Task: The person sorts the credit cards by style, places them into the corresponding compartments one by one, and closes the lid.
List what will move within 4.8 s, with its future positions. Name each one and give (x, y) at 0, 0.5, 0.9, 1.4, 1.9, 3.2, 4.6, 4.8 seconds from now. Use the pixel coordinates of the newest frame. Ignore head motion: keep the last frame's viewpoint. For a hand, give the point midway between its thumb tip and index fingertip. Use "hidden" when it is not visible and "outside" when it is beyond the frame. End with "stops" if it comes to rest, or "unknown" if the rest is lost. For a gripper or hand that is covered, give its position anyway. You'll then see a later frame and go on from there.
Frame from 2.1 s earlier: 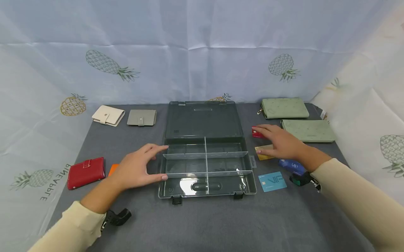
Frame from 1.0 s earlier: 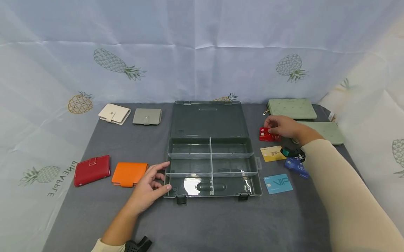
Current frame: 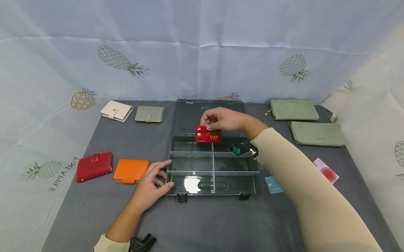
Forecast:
red VIP card: (208, 135) (193, 147) stops
gold VIP card: (275, 154) (275, 154) (275, 154) (275, 154) (275, 154) (275, 146) (232, 149) (231, 149)
right hand: (205, 127) (188, 141) (188, 146) (197, 145) (247, 142) (278, 142) (232, 145) (231, 145)

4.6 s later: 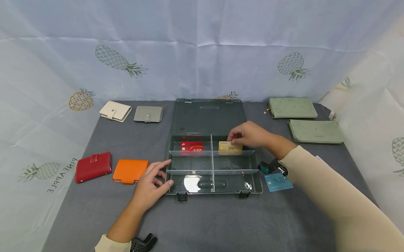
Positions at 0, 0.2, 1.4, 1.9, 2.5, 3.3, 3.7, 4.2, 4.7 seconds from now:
light blue VIP card: (278, 182) (278, 182) (278, 182) (276, 182) (281, 183) (258, 166) (226, 161) (199, 158) (191, 163)
right hand: (231, 144) (230, 144) (272, 162) (274, 184) (279, 179) (257, 160) (223, 156) (194, 152) (183, 159)

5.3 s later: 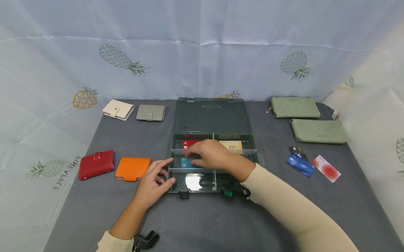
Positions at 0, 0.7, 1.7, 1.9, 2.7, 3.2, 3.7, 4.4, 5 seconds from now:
dark blue VIP card: (300, 166) (300, 166) (301, 164) (301, 166) (267, 152) (240, 162) (236, 163) stops
right hand: (186, 161) (240, 156) (304, 167) (306, 164) (271, 147) (242, 157) (239, 162) (272, 158) (324, 166)

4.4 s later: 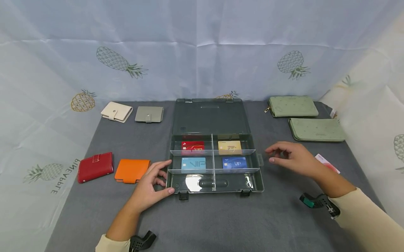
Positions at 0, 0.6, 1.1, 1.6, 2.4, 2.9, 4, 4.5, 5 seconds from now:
pink and white card: (328, 165) (325, 167) (326, 167) (315, 160) (244, 175) (233, 184) stops
right hand: (271, 158) (322, 165) (332, 168) (322, 156) (250, 170) (239, 181) (303, 156) stops

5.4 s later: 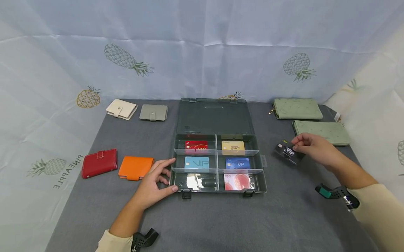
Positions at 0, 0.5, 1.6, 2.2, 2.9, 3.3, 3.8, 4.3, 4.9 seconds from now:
black VIP card: (289, 152) (252, 154) (195, 184) (198, 183) (203, 178) stops
translucent gray compartment box with lid: (217, 163) (217, 163) (217, 163) (217, 163) (217, 163) (217, 163) (217, 162) (218, 159) (217, 150)
left hand: (175, 175) (175, 175) (175, 175) (175, 176) (172, 132) (178, 130) (177, 128) (177, 121) (171, 128)
right hand: (295, 145) (256, 148) (196, 181) (205, 178) (254, 125) (252, 127) (251, 127) (255, 120) (266, 130)

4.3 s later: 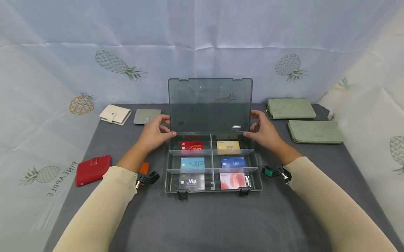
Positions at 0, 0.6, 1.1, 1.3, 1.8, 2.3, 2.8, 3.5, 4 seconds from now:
translucent gray compartment box with lid: (213, 162) (212, 152) (212, 147) (212, 139) stops
left hand: (171, 124) (165, 132) (166, 148) (168, 142) (176, 156) (180, 163) (184, 158) (238, 161) (240, 161)
right hand: (249, 121) (260, 131) (259, 147) (256, 143) (221, 149) (186, 161) (188, 158) (242, 163) (243, 160)

